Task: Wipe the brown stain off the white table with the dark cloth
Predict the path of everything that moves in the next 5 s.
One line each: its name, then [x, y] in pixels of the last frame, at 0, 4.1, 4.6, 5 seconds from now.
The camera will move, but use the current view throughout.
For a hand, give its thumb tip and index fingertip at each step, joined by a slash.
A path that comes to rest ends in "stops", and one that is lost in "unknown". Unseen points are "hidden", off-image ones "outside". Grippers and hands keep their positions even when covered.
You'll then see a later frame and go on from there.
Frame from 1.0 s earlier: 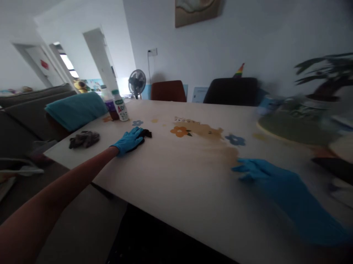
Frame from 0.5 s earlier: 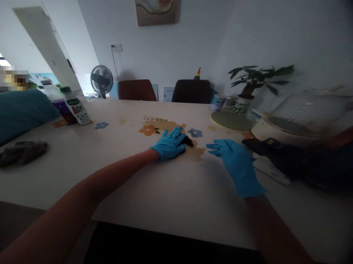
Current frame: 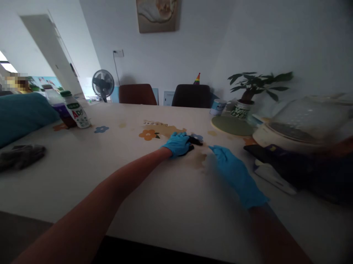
small black wiping cloth: [193, 141] [208, 158] [217, 161] [203, 133]
left hand: [188, 143]/[189, 141] [207, 177]/[214, 178] [216, 155]/[221, 152] [203, 139]/[204, 136]
right hand: [216, 150]/[209, 148] [232, 144]/[219, 140] [235, 144]/[228, 138] [232, 143]/[227, 137]

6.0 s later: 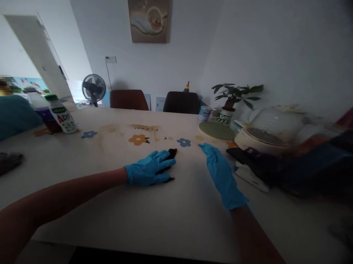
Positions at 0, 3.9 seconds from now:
small black wiping cloth: [172, 154] [147, 147]
left hand: [170, 176]/[175, 163] [142, 153]/[149, 146]
right hand: [205, 147]/[199, 145] [192, 154]/[189, 154]

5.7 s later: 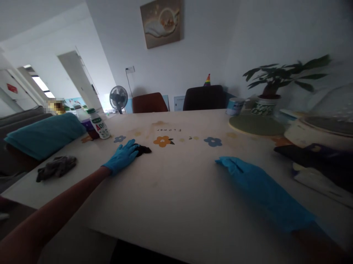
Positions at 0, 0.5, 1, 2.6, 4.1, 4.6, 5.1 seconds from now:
small black wiping cloth: [143, 150] [124, 139] [143, 139] [139, 152] [171, 147] [239, 178] [242, 158]
left hand: [135, 151]/[138, 147] [120, 138]/[120, 139] [148, 145]/[151, 142] [145, 171]/[145, 160] [168, 162]/[172, 162] [242, 187]/[248, 172] [242, 172]/[243, 170]

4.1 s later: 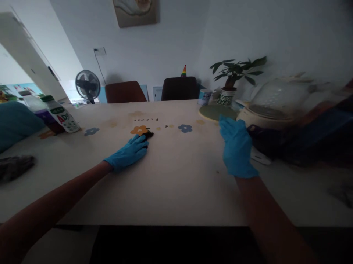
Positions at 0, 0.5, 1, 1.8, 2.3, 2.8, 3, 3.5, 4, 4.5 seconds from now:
small black wiping cloth: [148, 135] [205, 155] [207, 139] [125, 126] [174, 127] [182, 129] [158, 125] [129, 124] [142, 126] [182, 135]
left hand: [146, 149]/[151, 148] [206, 161]/[211, 150] [206, 150]/[208, 149] [134, 126]/[131, 132] [180, 137]/[178, 136] [181, 136]/[183, 133] [155, 129]/[157, 127] [121, 125]/[122, 124] [137, 129]/[138, 128] [178, 142]/[181, 134]

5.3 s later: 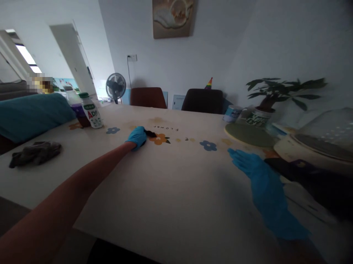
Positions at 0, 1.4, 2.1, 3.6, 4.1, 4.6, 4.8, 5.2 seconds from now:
small black wiping cloth: [150, 134] [169, 141] [156, 142] [189, 144] [167, 157] [147, 143] [139, 136] [183, 154]
left hand: [142, 134]/[143, 133] [173, 136]/[176, 135] [150, 141]/[154, 138] [185, 143]/[191, 141] [160, 159]/[167, 153] unknown
right hand: [248, 156]/[234, 153] [243, 162]/[229, 154] [237, 158]/[222, 152] [225, 165]/[216, 157] [228, 164]/[217, 158] [228, 162]/[215, 157] stops

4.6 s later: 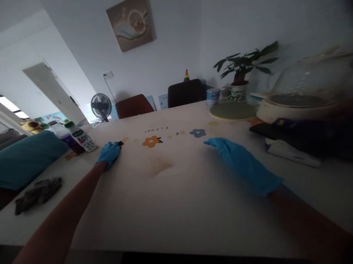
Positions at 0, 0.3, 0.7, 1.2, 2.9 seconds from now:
small black wiping cloth: [143, 149] [133, 146] [177, 149] [196, 145] [183, 128]

